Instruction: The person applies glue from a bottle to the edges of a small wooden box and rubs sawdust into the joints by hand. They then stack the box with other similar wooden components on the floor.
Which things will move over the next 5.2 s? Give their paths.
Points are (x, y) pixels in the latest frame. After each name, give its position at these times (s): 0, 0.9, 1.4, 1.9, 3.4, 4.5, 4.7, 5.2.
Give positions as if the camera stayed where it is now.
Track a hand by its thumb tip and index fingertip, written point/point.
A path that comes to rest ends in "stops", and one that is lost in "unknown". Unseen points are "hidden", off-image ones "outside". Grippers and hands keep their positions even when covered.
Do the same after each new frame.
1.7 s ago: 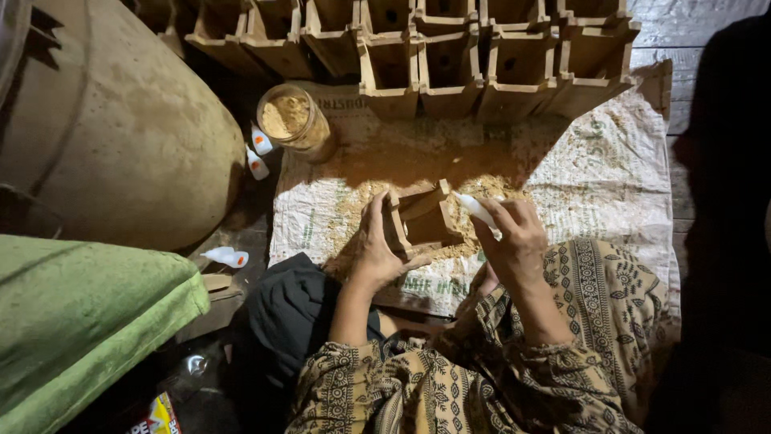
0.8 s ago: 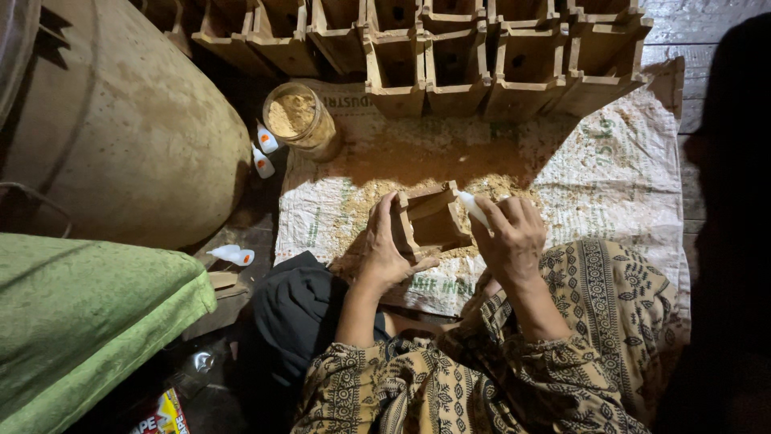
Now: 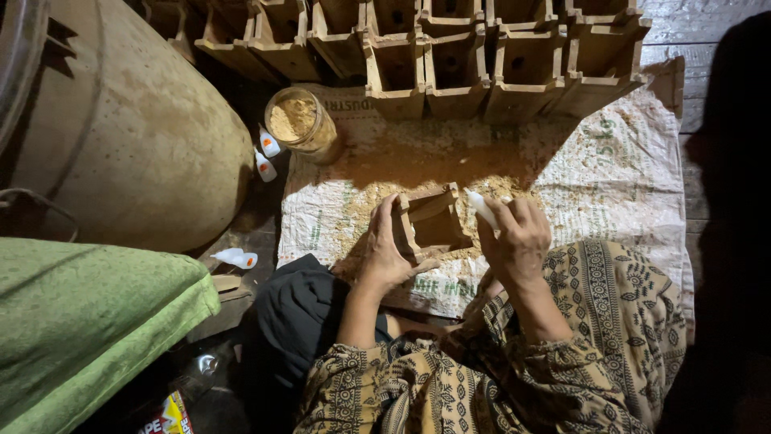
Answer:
white glue bottle: (484, 210) (458, 229) (456, 228) (467, 238) (513, 239) (504, 240) (501, 240) (528, 225)
left hand: (436, 265)/(396, 193) (431, 263)/(421, 203) (425, 259)/(418, 201) (422, 261)/(408, 189) (432, 258)/(392, 190) stops
right hand: (486, 213)/(489, 207) (465, 232)/(463, 223) (468, 234)/(464, 225) (471, 241)/(473, 229) (511, 247)/(515, 236) (503, 249)/(507, 236) (502, 244)/(506, 236) (520, 234)/(531, 220)

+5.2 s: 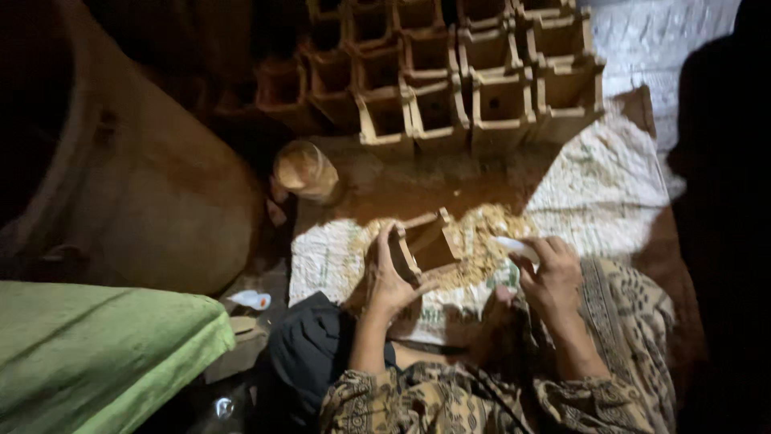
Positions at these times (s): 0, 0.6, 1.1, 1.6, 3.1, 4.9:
small wooden box: (425, 247) (343, 239) (334, 221) (336, 233) (308, 148) (334, 126)
white glue bottle: (516, 247) (538, 227) (534, 242) (536, 226) stops
clear jar of sawdust: (306, 171) (306, 171) (306, 171) (299, 170) (284, 231) (284, 231)
left hand: (439, 289)/(391, 224) (367, 253)/(293, 240) (353, 244)/(295, 224) (359, 239)/(319, 224) (329, 156)/(288, 168) (344, 165)/(317, 164)
right hand: (513, 257)/(521, 244) (539, 232)/(547, 221) (528, 250)/(557, 231) (316, 170)/(326, 146) (502, 222)/(500, 207) (477, 236)/(472, 227)

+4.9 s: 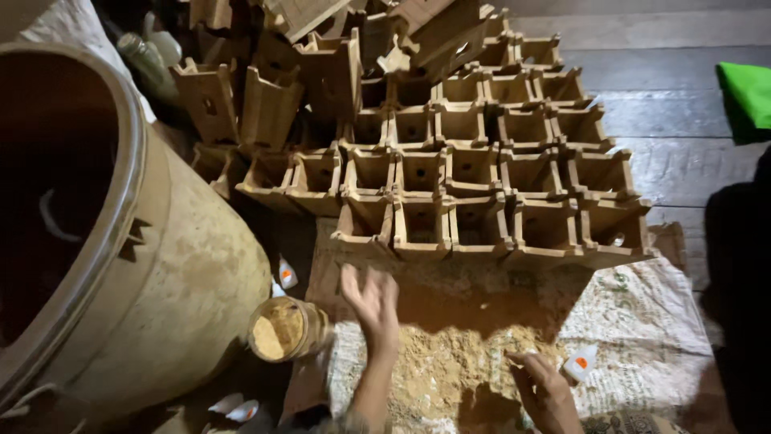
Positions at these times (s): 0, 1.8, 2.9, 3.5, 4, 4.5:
small wooden box: (448, 43) (414, 59) (313, 224) (308, 228) stops
small wooden box: hidden hidden (427, 39) (427, 39) (408, 37) (422, 39)
left hand: (381, 280)/(346, 269) (401, 306)/(402, 293) (407, 311)/(403, 296) unknown
right hand: (513, 369)/(507, 356) (431, 58)/(447, 57) (329, 236)/(322, 226) (474, 25)/(516, 10) (438, 24)/(451, 23) (462, 32)/(475, 22)

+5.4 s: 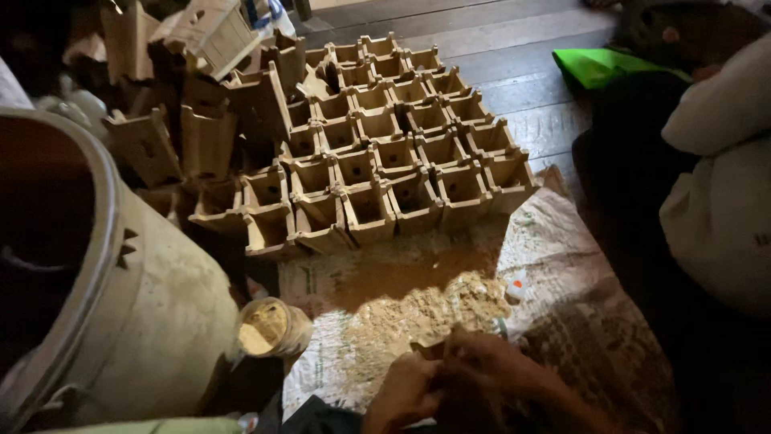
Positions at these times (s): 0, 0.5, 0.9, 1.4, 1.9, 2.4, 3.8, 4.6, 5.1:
small wooden box: (443, 362) (408, 355) (385, 351) (360, 346) (356, 321) (380, 324) (402, 339) stops
right hand: (450, 362)/(453, 360) (493, 348)/(491, 343) (475, 365)/(471, 359) (464, 367)/(464, 335) (394, 374)/(384, 343) (439, 309)/(434, 302) (429, 325)/(429, 303) (450, 309)/(441, 295) (447, 307)/(449, 304)

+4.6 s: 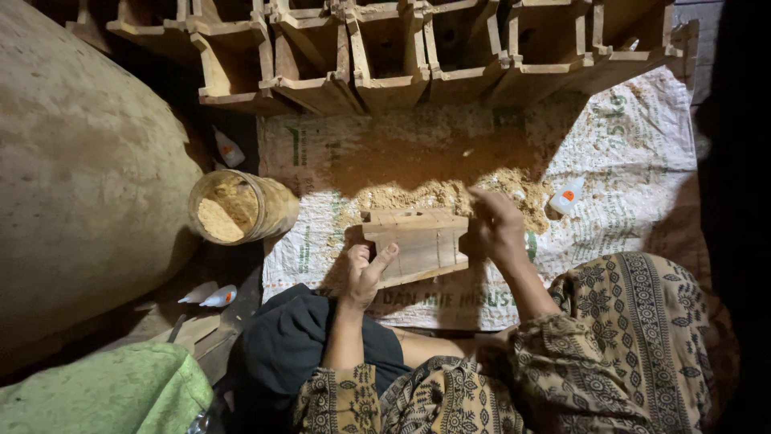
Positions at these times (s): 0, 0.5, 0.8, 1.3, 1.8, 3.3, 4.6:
left hand: (391, 249)/(373, 266) (413, 257)/(386, 253) (397, 258)/(382, 258) (402, 255)/(381, 263) (402, 258)/(387, 265) (409, 266)/(394, 246) (412, 262)/(396, 247)
right hand: (478, 215)/(471, 196) (477, 214)/(480, 211) (453, 227)/(459, 217) (445, 233)/(452, 208) (462, 206)/(464, 196) (410, 258)/(421, 224) (461, 220)/(466, 220)

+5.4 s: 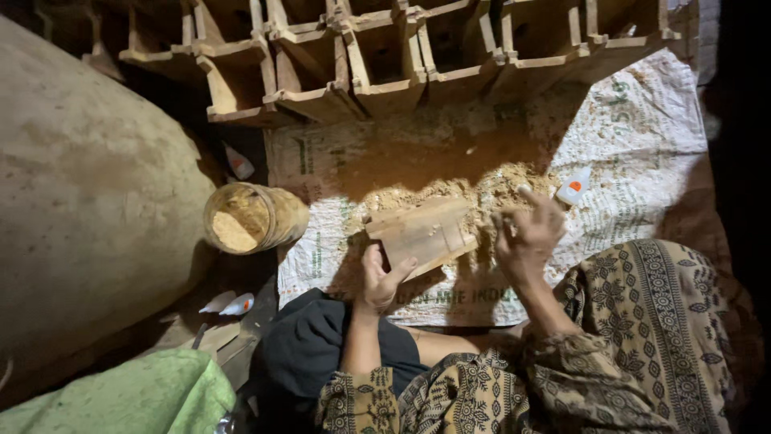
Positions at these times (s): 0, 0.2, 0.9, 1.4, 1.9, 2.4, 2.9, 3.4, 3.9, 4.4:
left hand: (421, 260)/(390, 243) (423, 264)/(399, 250) (412, 262)/(398, 251) (414, 258)/(403, 248) (408, 265)/(396, 256) (419, 259)/(398, 256) (420, 282)/(395, 254) (420, 272)/(400, 244) (417, 267)/(399, 249) (412, 263)/(397, 254)
right hand: (492, 209)/(503, 218) (456, 213)/(466, 220) (396, 267)/(393, 232) (399, 261)/(394, 226) (383, 272)/(379, 237) (470, 219)/(466, 222) (495, 236)/(494, 236) (401, 223)/(402, 227) (397, 258)/(393, 232) (388, 261)/(382, 227)

